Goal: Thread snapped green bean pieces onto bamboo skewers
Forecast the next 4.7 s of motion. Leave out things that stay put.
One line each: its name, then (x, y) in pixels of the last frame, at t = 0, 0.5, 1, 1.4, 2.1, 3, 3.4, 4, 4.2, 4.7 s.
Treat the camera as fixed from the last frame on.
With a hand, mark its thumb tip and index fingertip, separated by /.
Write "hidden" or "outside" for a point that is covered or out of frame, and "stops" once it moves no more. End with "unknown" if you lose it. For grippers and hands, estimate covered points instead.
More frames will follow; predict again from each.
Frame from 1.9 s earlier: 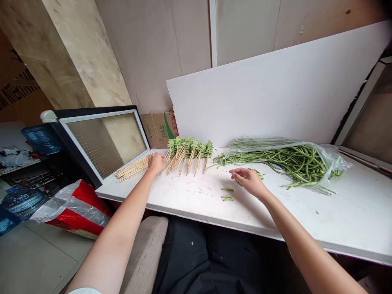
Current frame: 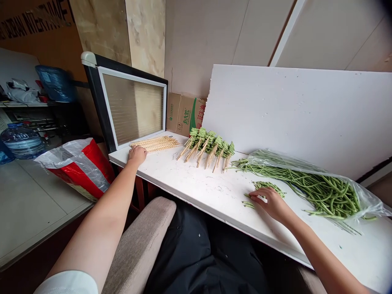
bamboo skewer: hidden hidden (163, 137) hidden hidden (163, 132) (222, 152) (265, 176) (268, 176) (235, 170)
green bean piece: (248, 195) (248, 195) (254, 184) (257, 186) (267, 187) (262, 186) (257, 178) (286, 173) (286, 174) (297, 172)
left hand: (146, 152)/(146, 155) (148, 153)/(147, 153) (148, 148)/(152, 143) (143, 153)/(147, 149) unknown
right hand: (250, 195)/(249, 196) (250, 195)/(249, 196) (257, 184)/(251, 185) (258, 188)/(254, 187) (264, 191)/(262, 189) (261, 189)/(258, 189) (260, 182)/(253, 182) (281, 175)/(272, 173) (280, 177)/(271, 174) (294, 174)/(279, 173)

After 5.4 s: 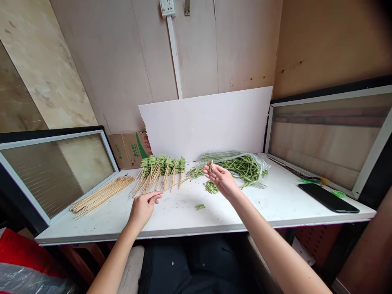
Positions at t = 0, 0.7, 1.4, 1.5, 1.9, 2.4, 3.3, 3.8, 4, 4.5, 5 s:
bamboo skewer: (183, 183) (180, 183) (181, 183) (182, 182) (181, 182) (181, 183) (183, 184) (184, 187) (186, 188) (187, 190) (186, 194)
green bean piece: (210, 167) (210, 167) (210, 166) (209, 166) (208, 168) (207, 170) (207, 169) (203, 174) (206, 173) (205, 173) (203, 176)
left hand: (157, 195)/(161, 193) (156, 195)/(160, 193) (155, 196)/(160, 193) (155, 196)/(160, 194) (150, 197)/(158, 194) (150, 198)/(158, 195) (156, 198)/(163, 200) (163, 189)/(164, 193) (151, 172)/(150, 174) (152, 170)/(149, 173) (148, 169)/(147, 176)
right hand: (212, 165)/(207, 166) (211, 167)/(208, 168) (212, 167)/(207, 166) (211, 167)/(207, 166) (210, 168)/(206, 170) (209, 171)/(205, 172) (208, 170)/(205, 172) (204, 173)/(202, 179) (206, 173)/(205, 177) (206, 173)/(204, 177) (204, 175)/(202, 179)

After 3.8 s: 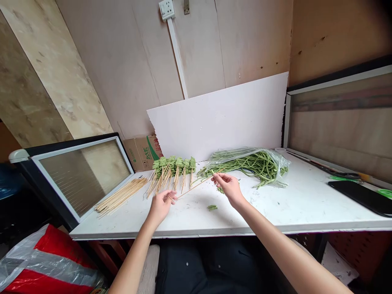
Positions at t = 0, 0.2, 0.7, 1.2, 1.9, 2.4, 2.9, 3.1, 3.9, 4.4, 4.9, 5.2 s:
bamboo skewer: (194, 188) (196, 188) (197, 191) (196, 195) (197, 195) (196, 195) (193, 192) (194, 191) (197, 190) (195, 192) (184, 185) (185, 186)
green bean piece: (213, 174) (216, 173) (215, 173) (213, 176) (214, 177) (212, 176) (210, 174) (212, 173) (205, 180) (202, 183) (188, 182) (193, 177)
green bean piece: (211, 207) (211, 207) (211, 207) (211, 207) (211, 207) (211, 207) (211, 207) (211, 207) (211, 207) (211, 207) (212, 205) (215, 195)
left hand: (173, 190)/(175, 194) (162, 173)/(161, 176) (163, 172)/(160, 174) (159, 170)/(158, 177) (163, 173)/(162, 181) (164, 173)/(164, 173) (181, 203)/(181, 201) (183, 205)/(183, 202) (176, 207)/(183, 209) (177, 206)/(182, 212) (169, 201)/(172, 204) (168, 201)/(171, 202)
right hand: (213, 173)/(212, 179) (215, 172)/(215, 177) (216, 172)/(214, 177) (214, 175)/(213, 179) (213, 175)/(213, 180) (213, 175)/(212, 179) (211, 174)/(211, 177) (212, 173)/(211, 175) (206, 179)/(205, 183) (203, 183)/(202, 188) (216, 207)/(213, 207) (212, 200)/(212, 200)

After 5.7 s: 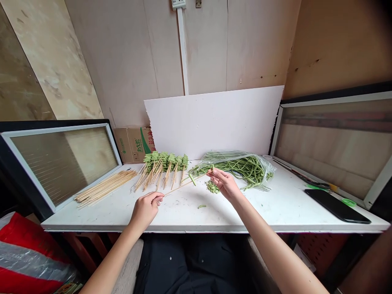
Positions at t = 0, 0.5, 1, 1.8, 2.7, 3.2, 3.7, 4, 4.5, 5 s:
green bean piece: (213, 169) (213, 168) (213, 169) (214, 169) (211, 172) (198, 179) (196, 181) (196, 181) (189, 176) (191, 177)
green bean piece: (202, 207) (202, 207) (202, 207) (202, 207) (202, 207) (202, 207) (202, 207) (202, 207) (202, 206) (210, 175)
left hand: (157, 198)/(163, 198) (156, 198)/(163, 198) (157, 198)/(163, 198) (156, 199)/(163, 199) (151, 203)/(162, 198) (156, 204)/(167, 199) (150, 200)/(162, 197) stops
right hand: (214, 171)/(212, 170) (215, 170)/(213, 168) (215, 170)/(211, 167) (215, 170)/(212, 169) (212, 170)/(210, 172) (200, 179)/(200, 184) (195, 186)/(196, 184) (195, 186)/(195, 183) (203, 204)/(202, 205) (212, 174)/(208, 175)

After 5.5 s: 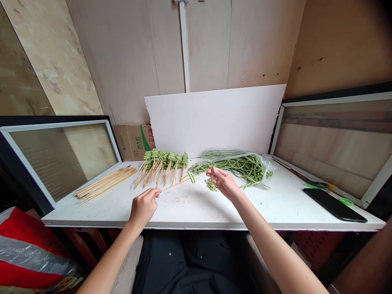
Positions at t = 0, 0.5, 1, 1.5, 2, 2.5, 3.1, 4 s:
green bean piece: (213, 171) (212, 171) (212, 170) (211, 171) (211, 171) (211, 170) (211, 171) (196, 178)
right hand: (215, 169)/(209, 168) (215, 169)/(209, 169) (214, 169)/(209, 169) (214, 169)/(209, 170) (213, 169)/(209, 173) (212, 171)/(208, 172) (211, 169)/(209, 172) (195, 182)/(197, 181)

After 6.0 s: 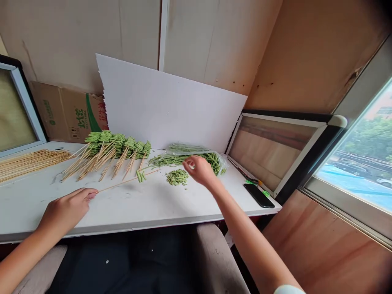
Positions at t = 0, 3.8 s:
bamboo skewer: (126, 182) (59, 199)
green bean piece: (139, 176) (85, 194)
green bean piece: (141, 176) (89, 193)
green bean piece: (144, 175) (93, 192)
right hand: (185, 166)/(186, 167) (153, 83)/(159, 87)

